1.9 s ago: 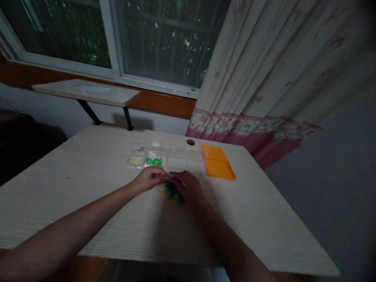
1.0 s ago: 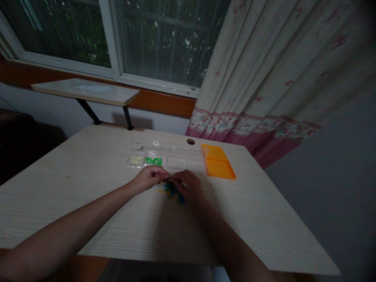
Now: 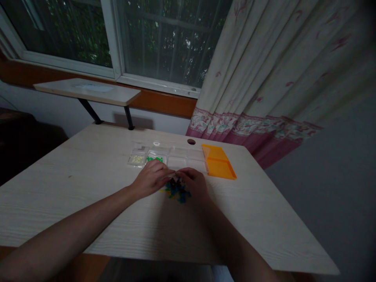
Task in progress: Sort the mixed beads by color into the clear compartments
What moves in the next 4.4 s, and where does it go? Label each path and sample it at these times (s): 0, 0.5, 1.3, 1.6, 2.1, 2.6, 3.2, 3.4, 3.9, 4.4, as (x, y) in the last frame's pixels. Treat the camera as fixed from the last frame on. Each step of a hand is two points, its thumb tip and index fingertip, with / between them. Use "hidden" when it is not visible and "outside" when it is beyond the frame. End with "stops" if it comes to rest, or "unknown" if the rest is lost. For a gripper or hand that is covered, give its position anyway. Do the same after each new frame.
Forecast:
left hand: (169, 179)/(174, 173) (169, 178)/(172, 175) (159, 160)/(158, 161) (156, 158)/(156, 158) (161, 165)/(166, 161) (169, 179)/(169, 176) (160, 162)/(160, 161) (160, 161)/(159, 161) (158, 160)/(158, 159) (163, 168)/(167, 164)
right hand: (178, 172)/(177, 174) (175, 176)/(171, 175) (176, 185)/(174, 184) (175, 185)/(174, 185) (178, 175)/(176, 177) (174, 177)/(172, 177) (172, 184)/(170, 183) (170, 184)/(168, 181) (170, 183)/(169, 182) (176, 174)/(175, 176)

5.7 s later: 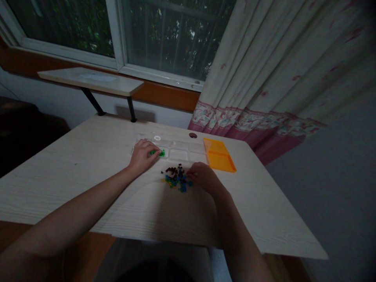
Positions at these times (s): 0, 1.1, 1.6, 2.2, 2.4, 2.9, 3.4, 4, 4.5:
left hand: (161, 152)/(160, 151) (173, 172)/(177, 165) (171, 170)/(172, 167) (166, 158)/(165, 158) (166, 158)/(165, 158) (166, 158)/(165, 158) (156, 148)/(157, 149) (173, 170)/(175, 166) (172, 170)/(173, 169)
right hand: (189, 175)/(188, 177) (177, 168)/(175, 168) (176, 168)/(174, 170) (174, 184)/(171, 182) (176, 177)/(172, 175) (177, 169)/(176, 169) (182, 164)/(183, 166) (178, 165)/(179, 168) (176, 167)/(176, 171)

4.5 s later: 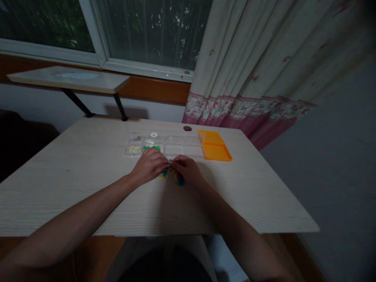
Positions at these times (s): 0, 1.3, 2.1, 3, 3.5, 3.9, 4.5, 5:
left hand: (168, 166)/(169, 164) (161, 155)/(162, 154) (148, 145)/(152, 142) (167, 165)/(169, 162) (165, 163)/(165, 161) (165, 162)/(165, 160) (152, 148)/(152, 147) (158, 154)/(161, 150)

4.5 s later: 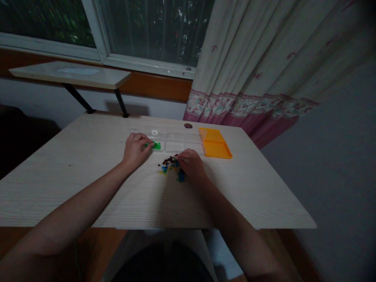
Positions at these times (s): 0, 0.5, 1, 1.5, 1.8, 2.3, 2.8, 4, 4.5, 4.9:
left hand: (153, 144)/(153, 144) (159, 151)/(162, 147) (168, 162)/(169, 159) (165, 157)/(165, 155) (165, 156)/(165, 155) (165, 155)/(164, 154) (165, 156)/(164, 154) (152, 144)/(152, 142) (168, 164)/(172, 158) (168, 163)/(170, 161)
right hand: (178, 157)/(176, 159) (177, 156)/(176, 159) (172, 159)/(171, 161) (176, 166)/(175, 164) (176, 166)/(175, 165) (177, 166)/(175, 163) (177, 165)/(176, 164) (177, 162)/(175, 162) (174, 160)/(172, 160) (172, 161)/(171, 161)

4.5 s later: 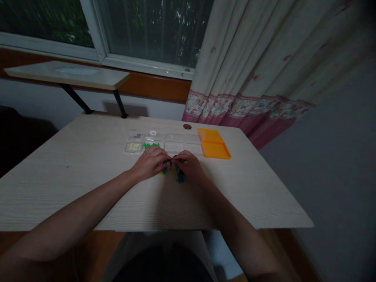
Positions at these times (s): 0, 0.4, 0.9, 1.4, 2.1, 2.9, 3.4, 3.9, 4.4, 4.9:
left hand: (168, 165)/(171, 159) (167, 164)/(169, 162) (166, 162)/(167, 161) (166, 160)/(166, 160) (166, 161)/(167, 160) (162, 154)/(161, 154) (152, 145)/(153, 145) (169, 167)/(172, 161) (168, 164)/(169, 160) (162, 153)/(162, 152)
right hand: (174, 161)/(172, 161) (172, 161)/(170, 162) (176, 159)/(174, 159) (179, 164)/(178, 163) (180, 165)/(179, 163) (179, 164)/(178, 164) (177, 164)/(175, 163) (172, 162)/(171, 163) (171, 162)/(170, 164) (169, 173)/(167, 171)

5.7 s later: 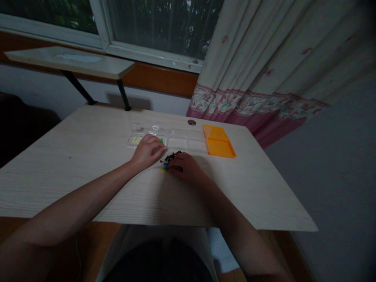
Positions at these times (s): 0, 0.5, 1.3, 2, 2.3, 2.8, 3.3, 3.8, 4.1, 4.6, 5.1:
left hand: (166, 149)/(165, 148) (161, 143)/(161, 142) (170, 158)/(174, 154) (165, 149)/(165, 149) (164, 147)/(164, 147) (153, 138)/(156, 135) (169, 159)/(175, 152) (169, 159)/(173, 155) (167, 154)/(170, 152) (157, 140)/(158, 141) (153, 138)/(155, 134)
right hand: (170, 171)/(168, 168) (170, 170)/(169, 169) (176, 156)/(174, 156) (167, 169)/(163, 166) (167, 168)/(166, 168) (173, 161)/(171, 160) (175, 155)/(174, 157) (174, 155)/(173, 157) (174, 162)/(172, 160) (175, 165)/(173, 164) (177, 158)/(176, 157)

